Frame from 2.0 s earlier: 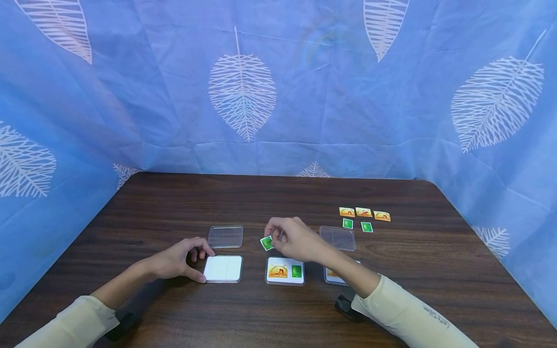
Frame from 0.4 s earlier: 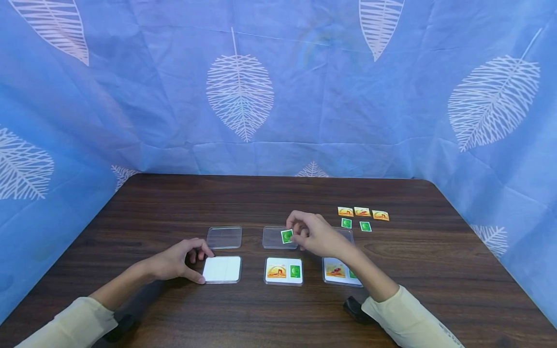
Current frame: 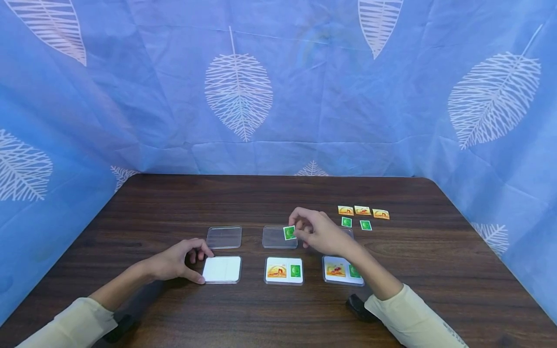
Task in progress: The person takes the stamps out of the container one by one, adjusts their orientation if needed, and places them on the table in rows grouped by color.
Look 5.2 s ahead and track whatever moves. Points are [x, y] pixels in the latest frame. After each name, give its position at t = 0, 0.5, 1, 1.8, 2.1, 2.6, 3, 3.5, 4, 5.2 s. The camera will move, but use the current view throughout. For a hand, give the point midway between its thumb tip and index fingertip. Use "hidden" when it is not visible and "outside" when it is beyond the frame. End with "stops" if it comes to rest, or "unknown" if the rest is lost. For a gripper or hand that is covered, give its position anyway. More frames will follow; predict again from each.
green stamp: [290, 232] [296, 228] [304, 224] [319, 213] [326, 212] [344, 212] [354, 213] [366, 212] [374, 209] [383, 218]
right hand: [299, 231] [306, 225] [315, 222] [330, 211] [336, 211] [355, 211] [365, 212] [378, 211] [384, 209] [392, 218]

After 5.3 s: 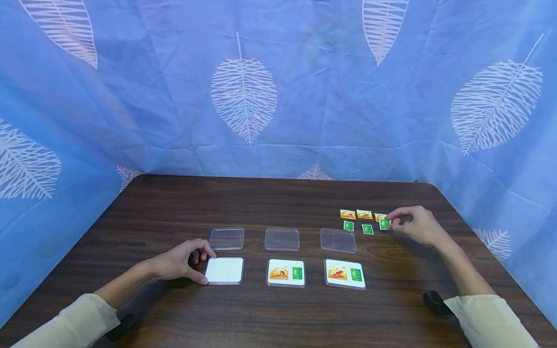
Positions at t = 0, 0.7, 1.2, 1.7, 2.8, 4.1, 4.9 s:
left hand: [219, 270] [219, 270] [219, 270] [218, 270] [218, 270] [274, 270] [278, 272]
right hand: [395, 224] [392, 230] [391, 230] [391, 232] [384, 228] [319, 258] [291, 270]

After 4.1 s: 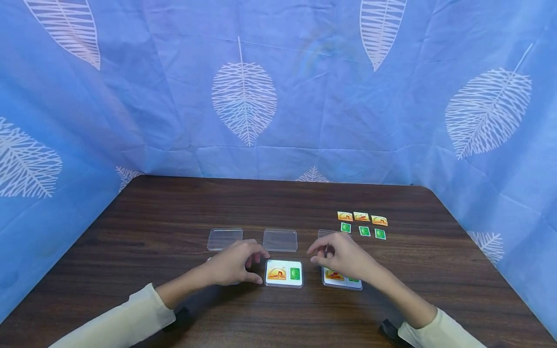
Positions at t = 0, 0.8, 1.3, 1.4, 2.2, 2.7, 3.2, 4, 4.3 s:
right hand: [317, 259] [288, 270] [287, 274] stops

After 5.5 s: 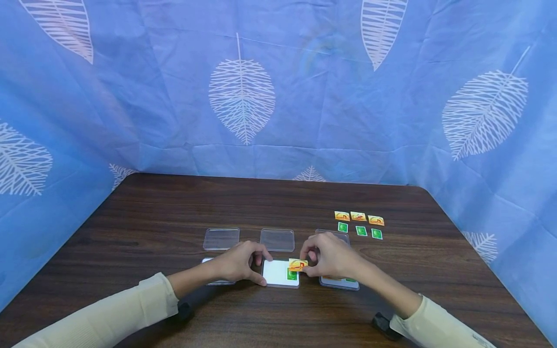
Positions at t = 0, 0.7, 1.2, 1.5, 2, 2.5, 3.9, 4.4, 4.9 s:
yellow-orange stamp: [298, 265] [295, 268] [293, 276] [294, 276] [294, 275] [296, 274] [328, 250] [337, 246] [342, 243]
right hand: [311, 267] [307, 269] [306, 273] [307, 272] [309, 278] [311, 276] [341, 254] [349, 249] [354, 248]

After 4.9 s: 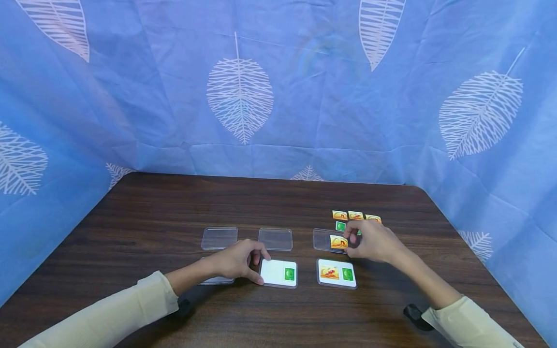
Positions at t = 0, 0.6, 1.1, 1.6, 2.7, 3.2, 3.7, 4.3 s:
yellow-orange stamp: [339, 243] [348, 238] [358, 236] [366, 233] [378, 227] [377, 224] [383, 221] [390, 221]
right hand: [352, 247] [361, 243] [371, 241] [378, 238] [389, 232] [389, 230] [395, 227] [403, 227]

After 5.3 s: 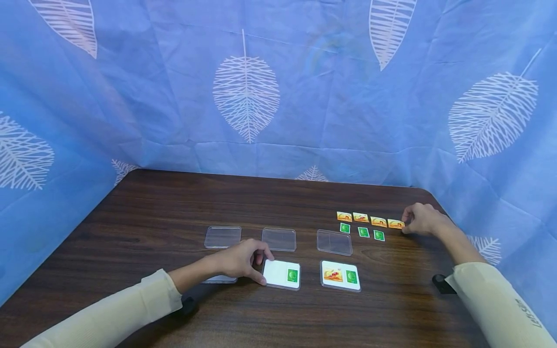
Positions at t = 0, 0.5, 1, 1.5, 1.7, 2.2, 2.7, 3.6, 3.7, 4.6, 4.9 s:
right hand: [411, 229] [411, 228] [401, 226] [381, 227] [376, 228] [351, 240] [339, 249] [318, 260] [318, 261] [304, 272] [302, 275]

